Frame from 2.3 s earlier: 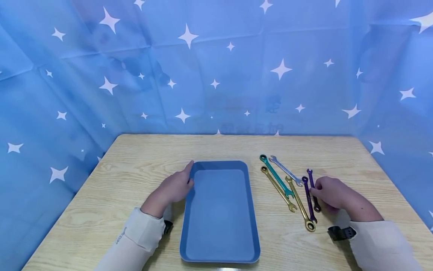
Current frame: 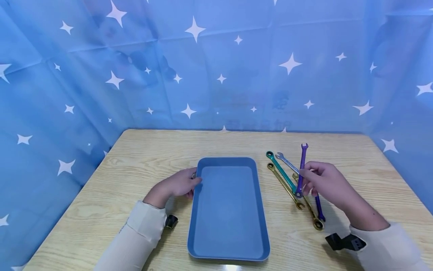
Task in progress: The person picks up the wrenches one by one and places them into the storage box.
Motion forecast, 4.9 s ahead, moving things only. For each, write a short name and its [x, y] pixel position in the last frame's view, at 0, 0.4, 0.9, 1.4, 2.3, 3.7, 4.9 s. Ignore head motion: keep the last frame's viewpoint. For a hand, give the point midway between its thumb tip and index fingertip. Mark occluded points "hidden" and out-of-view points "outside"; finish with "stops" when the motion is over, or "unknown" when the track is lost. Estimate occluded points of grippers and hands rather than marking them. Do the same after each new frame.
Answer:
small purple wrench: [302, 170] [293, 174] [283, 181] [276, 187] [256, 189] [227, 201] [226, 207]
right hand: [306, 176] [295, 175] [286, 180] [280, 187] [259, 190] [230, 196] [231, 205]

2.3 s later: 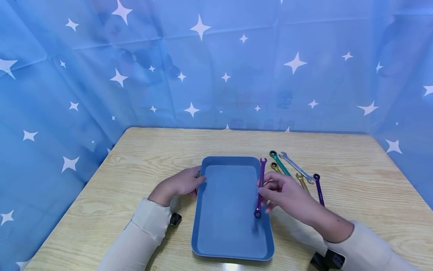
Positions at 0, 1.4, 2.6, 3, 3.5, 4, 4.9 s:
small purple wrench: [260, 188] [231, 199] [229, 206] stops
right hand: [263, 189] [234, 195] [235, 204] [234, 204] [234, 204] [235, 205] [271, 185]

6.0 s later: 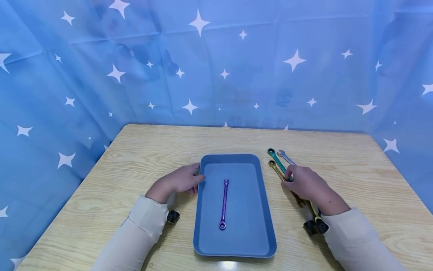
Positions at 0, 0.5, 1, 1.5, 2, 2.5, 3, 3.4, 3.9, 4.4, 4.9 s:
right hand: [289, 183] [290, 187] [292, 189] [292, 188] [293, 188] [294, 188] [294, 188] stops

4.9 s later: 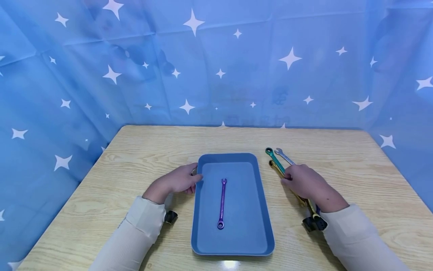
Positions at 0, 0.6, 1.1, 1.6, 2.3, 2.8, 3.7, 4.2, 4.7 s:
gold ratchet wrench: [288, 181] [281, 172] [277, 164] [269, 168] [263, 174] [256, 181] [248, 187] [241, 193] [234, 195]
right hand: [292, 183] [284, 174] [278, 165] [270, 165] [266, 162] [260, 171] [253, 178] [245, 185] [238, 188]

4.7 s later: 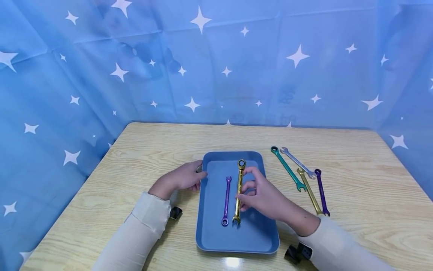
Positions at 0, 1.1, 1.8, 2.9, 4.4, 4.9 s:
gold ratchet wrench: [239, 193] [236, 197] [234, 198] stops
right hand: [244, 185] [239, 189] [238, 191] [238, 191] [237, 194] [237, 196]

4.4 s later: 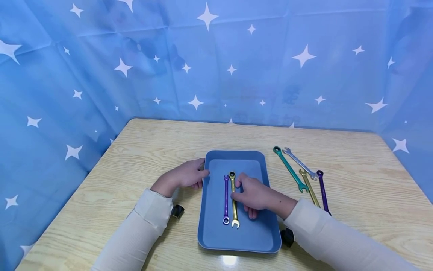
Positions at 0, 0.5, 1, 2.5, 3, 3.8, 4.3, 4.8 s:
right hand: [239, 193] [240, 196] [262, 187] [309, 184] [315, 186] [313, 191] stops

